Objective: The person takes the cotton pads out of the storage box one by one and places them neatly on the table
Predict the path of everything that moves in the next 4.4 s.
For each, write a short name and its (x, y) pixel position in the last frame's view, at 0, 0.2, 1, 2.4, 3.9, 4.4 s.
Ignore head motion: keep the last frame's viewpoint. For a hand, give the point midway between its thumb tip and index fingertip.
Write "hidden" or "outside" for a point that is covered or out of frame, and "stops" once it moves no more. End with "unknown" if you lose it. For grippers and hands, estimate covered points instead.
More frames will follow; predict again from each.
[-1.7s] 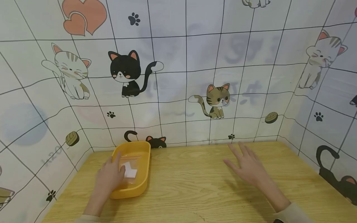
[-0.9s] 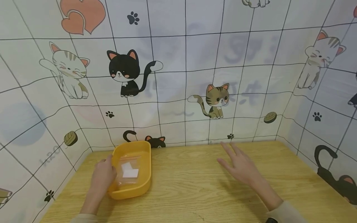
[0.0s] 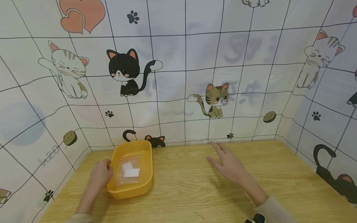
yellow plastic storage box: (131, 168) (132, 169) (136, 168) (141, 166) stops
left hand: (113, 165) (113, 165) (119, 163) (124, 162) stops
right hand: (211, 150) (209, 149) (199, 147) (176, 146) (155, 151) (150, 154)

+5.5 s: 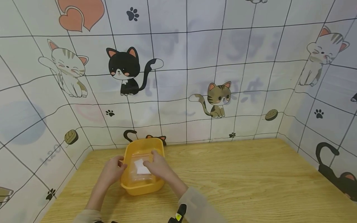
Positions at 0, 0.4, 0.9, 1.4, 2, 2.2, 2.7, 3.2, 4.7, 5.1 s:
white cotton pad in clear bag: (143, 168) (142, 168) (141, 169) (141, 168) (140, 167) (139, 167) (138, 166) (139, 163) (140, 159) (143, 158)
right hand: (149, 156) (149, 157) (151, 160) (151, 160) (151, 165) (148, 166) (146, 165) (146, 161) (149, 157) (153, 156)

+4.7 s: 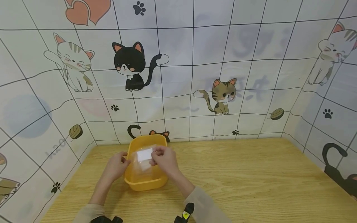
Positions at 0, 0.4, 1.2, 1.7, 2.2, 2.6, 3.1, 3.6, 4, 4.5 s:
white cotton pad in clear bag: (144, 155) (147, 154) (153, 151) (157, 147) (162, 143) (167, 140) (173, 139) (178, 139) (181, 141) (183, 144)
right hand: (153, 153) (157, 153) (162, 149) (167, 145) (173, 141) (177, 139) (182, 137) (187, 138) (190, 140) (193, 142)

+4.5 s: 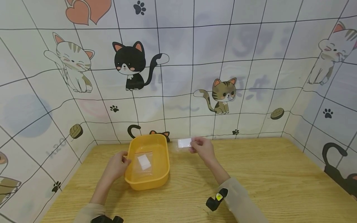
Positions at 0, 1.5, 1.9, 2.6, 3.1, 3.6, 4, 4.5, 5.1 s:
white cotton pad in clear bag: (184, 144) (186, 157) (186, 156) (184, 157) stops
right hand: (193, 142) (196, 157) (196, 158) (196, 158) (193, 159) (193, 156) (195, 152) (193, 148) (189, 146)

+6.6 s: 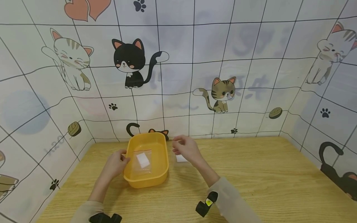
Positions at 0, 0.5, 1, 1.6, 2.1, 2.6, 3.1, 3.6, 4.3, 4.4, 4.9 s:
right hand: (175, 142) (169, 142) (165, 142) (159, 146) (154, 148) (152, 150) (149, 154) (149, 155) (149, 158) (149, 158) (149, 161)

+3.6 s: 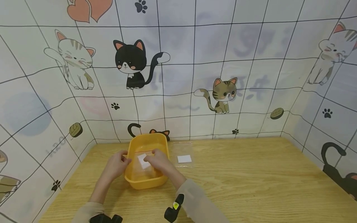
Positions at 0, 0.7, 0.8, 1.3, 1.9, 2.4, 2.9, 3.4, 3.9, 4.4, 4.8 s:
white cotton pad in clear bag: (144, 161) (143, 160) (143, 160) (143, 159) (141, 158) (140, 155) (140, 152) (142, 151) (144, 149) (148, 147) (150, 146)
right hand: (150, 156) (150, 159) (151, 159) (150, 162) (149, 158) (148, 155) (148, 152) (151, 150) (154, 150) (157, 147) (160, 146)

